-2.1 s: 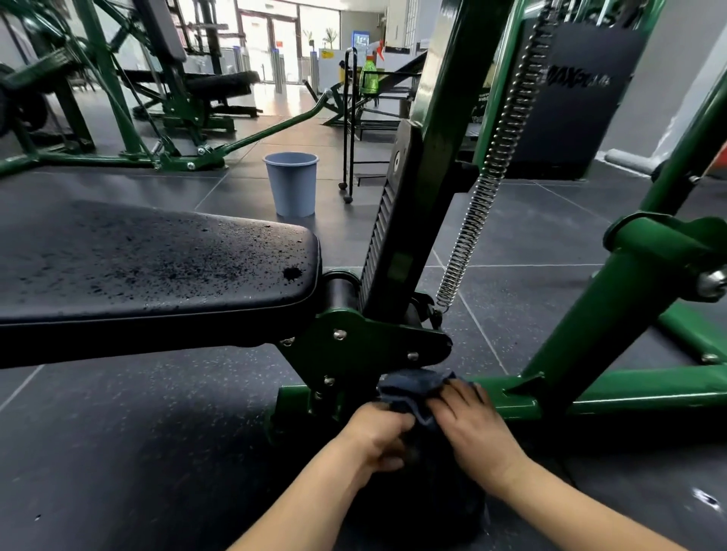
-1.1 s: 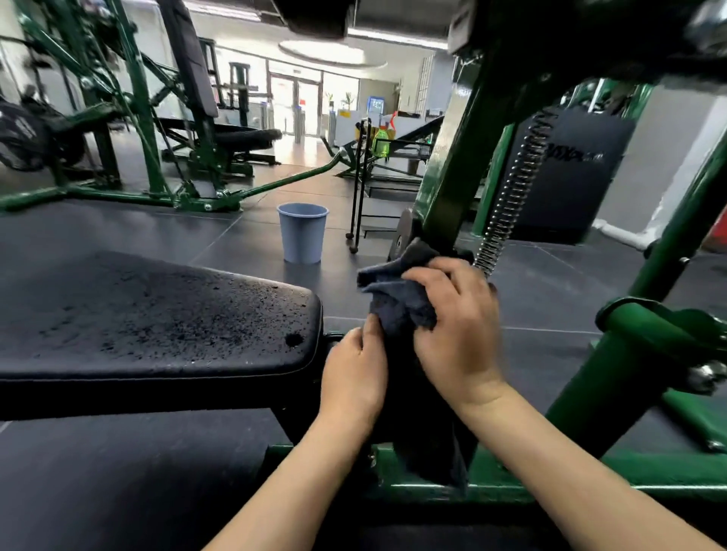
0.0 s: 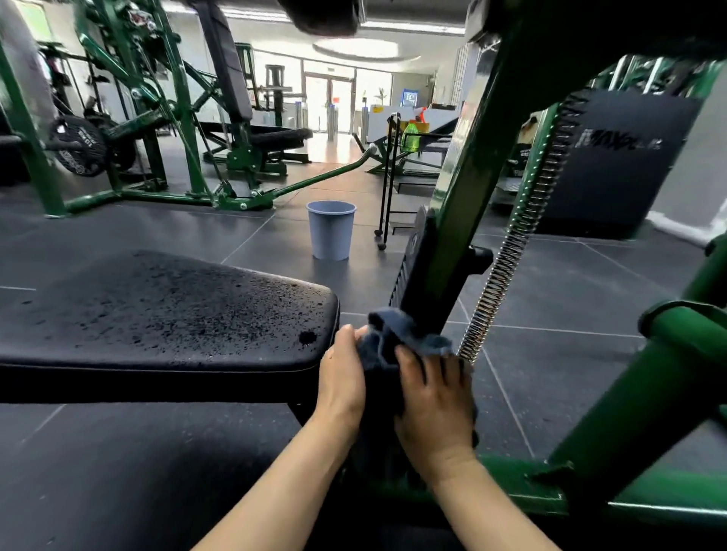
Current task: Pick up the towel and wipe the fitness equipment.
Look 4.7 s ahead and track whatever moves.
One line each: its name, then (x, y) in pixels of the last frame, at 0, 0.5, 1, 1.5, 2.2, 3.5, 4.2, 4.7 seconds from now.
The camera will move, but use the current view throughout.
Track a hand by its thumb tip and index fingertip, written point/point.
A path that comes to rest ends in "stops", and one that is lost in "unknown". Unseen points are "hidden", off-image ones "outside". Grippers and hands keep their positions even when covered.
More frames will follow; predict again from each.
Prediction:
blue towel: (395, 381) (466, 310) (440, 375) (540, 256) (573, 205) (504, 326) (494, 373) (462, 357)
left hand: (354, 324)/(393, 337) (408, 289)/(407, 281) (405, 299)/(402, 277) (521, 284)/(503, 217) (588, 233)/(547, 159) (506, 359)/(503, 306) (500, 405)/(490, 355) (462, 391)/(472, 367)
right hand: (401, 387)/(407, 342) (503, 277)/(543, 241) (445, 370)/(467, 327) (543, 191)/(548, 184) (564, 167)/(563, 151) (494, 293)/(498, 292) (472, 357)/(475, 345) (441, 339)/(460, 343)

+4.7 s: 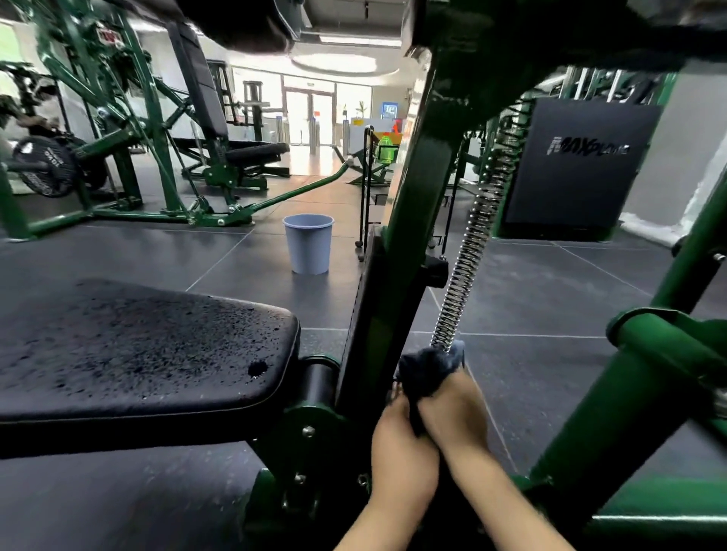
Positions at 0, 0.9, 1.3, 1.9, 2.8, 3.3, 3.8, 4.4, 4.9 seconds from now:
blue towel: (427, 381) (405, 389) (411, 473) (408, 508) (422, 253) (427, 221) (394, 265) (434, 244) (410, 238)
left hand: (428, 418)/(436, 391) (348, 410)/(349, 362) (352, 413)/(360, 366) (351, 416)/(351, 363) (357, 280)/(387, 291) (394, 178)/(416, 203) (377, 186)/(412, 205) (320, 338)/(323, 284) (270, 415)/(262, 380)
right hand: (405, 362)/(427, 365) (407, 398)/(423, 354) (398, 395)/(430, 368) (387, 388)/(389, 361) (389, 277)/(435, 227) (434, 164)/(466, 102) (403, 278)/(403, 201) (370, 260)/(373, 222) (355, 190)/(359, 175)

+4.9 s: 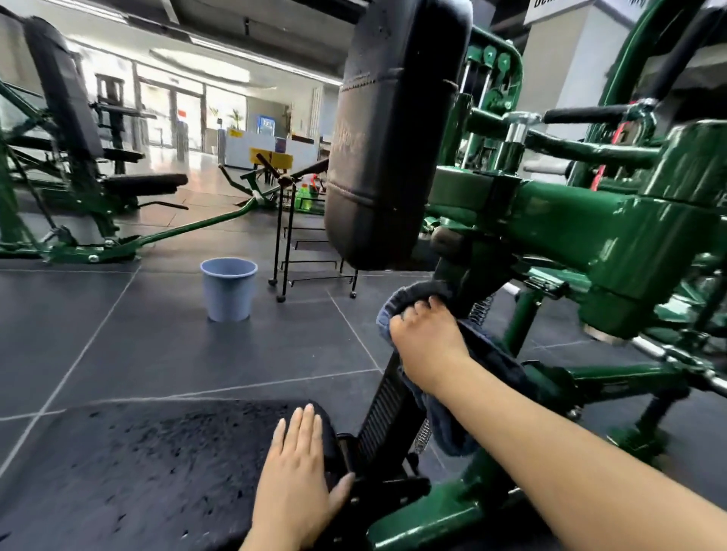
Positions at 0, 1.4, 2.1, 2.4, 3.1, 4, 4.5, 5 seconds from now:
blue towel: (449, 369) (426, 424) (298, 441) (292, 417) (269, 398) (183, 463) (189, 439) (173, 423)
left hand: (347, 501)/(306, 469) (362, 437)/(357, 390) (258, 440)/(251, 396) (240, 449)/(232, 406) (235, 397)/(230, 365) (171, 490)/(167, 461) (182, 450)/(181, 414) (160, 426)/(158, 432)
right hand: (405, 333)/(399, 316) (397, 375)/(402, 357) (277, 431)/(303, 405) (283, 417)/(302, 398) (252, 388)/(267, 379) (164, 536)/(207, 458) (171, 465)/(208, 428) (156, 457)/(194, 431)

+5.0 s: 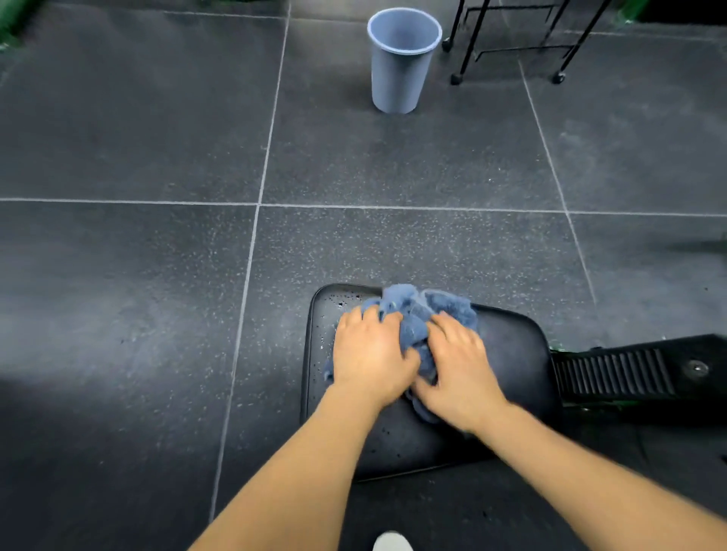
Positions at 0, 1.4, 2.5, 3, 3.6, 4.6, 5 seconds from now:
blue towel: (411, 335) (361, 310) (338, 376) (465, 410) (404, 395) (478, 358) (481, 339)
left hand: (408, 351)/(397, 336) (345, 299)/(338, 261) (318, 388)/(289, 344) (471, 457)/(447, 400) (390, 392)/(387, 331) (390, 340)/(394, 282) (431, 350)/(420, 277)
right hand: (407, 376)/(422, 332) (344, 321)/(374, 281) (329, 428)/(342, 369) (486, 474)/(485, 417) (359, 441)/(414, 380) (459, 359)/(509, 341) (456, 327)/(491, 312)

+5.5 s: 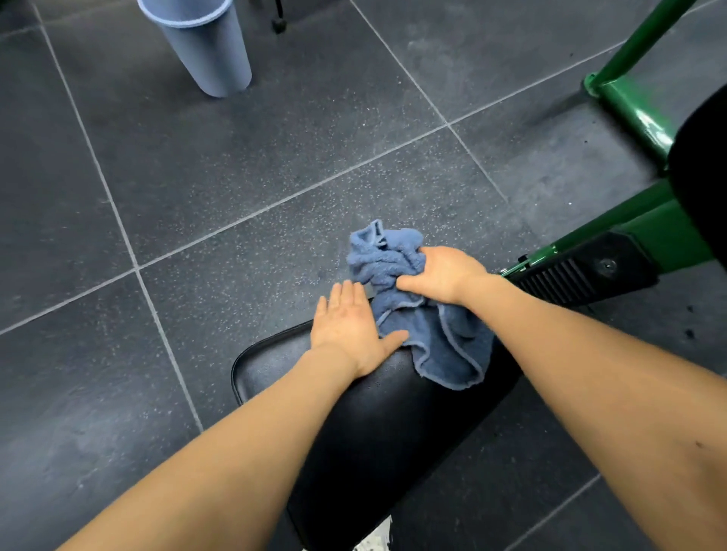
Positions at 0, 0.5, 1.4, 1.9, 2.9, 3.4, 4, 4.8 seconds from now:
blue towel: (415, 307) (459, 301) (409, 448) (476, 388) (325, 435) (257, 385) (313, 500) (258, 380)
left hand: (407, 327)/(356, 274) (411, 364)/(378, 282) (341, 468)/(341, 361) (348, 470)/(345, 358) (254, 466)/(240, 399) (206, 463)/(205, 444) outside (220, 313)/(230, 316)
right hand: (395, 282)/(412, 279) (459, 282)/(466, 283) (394, 456)/(424, 469) (474, 366)/(491, 374) (271, 465)/(330, 408) (234, 417)/(233, 351) outside/(304, 535) (225, 359)/(253, 349)

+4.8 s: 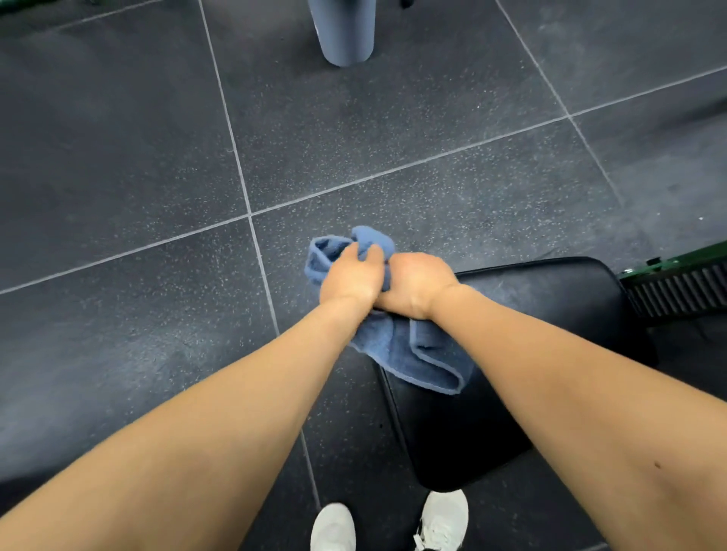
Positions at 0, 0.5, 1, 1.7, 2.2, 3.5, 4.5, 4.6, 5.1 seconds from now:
blue towel: (389, 318) (464, 306) (540, 288) (604, 309) (565, 373) (408, 395) hidden hidden hidden
left hand: (368, 250)/(367, 256) (444, 242)/(427, 255) (544, 234)/(508, 242) (621, 325)/(620, 297) (564, 396)/(571, 375) (382, 430)/(390, 421) unknown
right hand: (364, 292)/(390, 288) (444, 261)/(458, 257) (528, 256)/(540, 250) (603, 332)/(622, 316) (543, 397)/(592, 396) (401, 485)/(417, 396) unknown

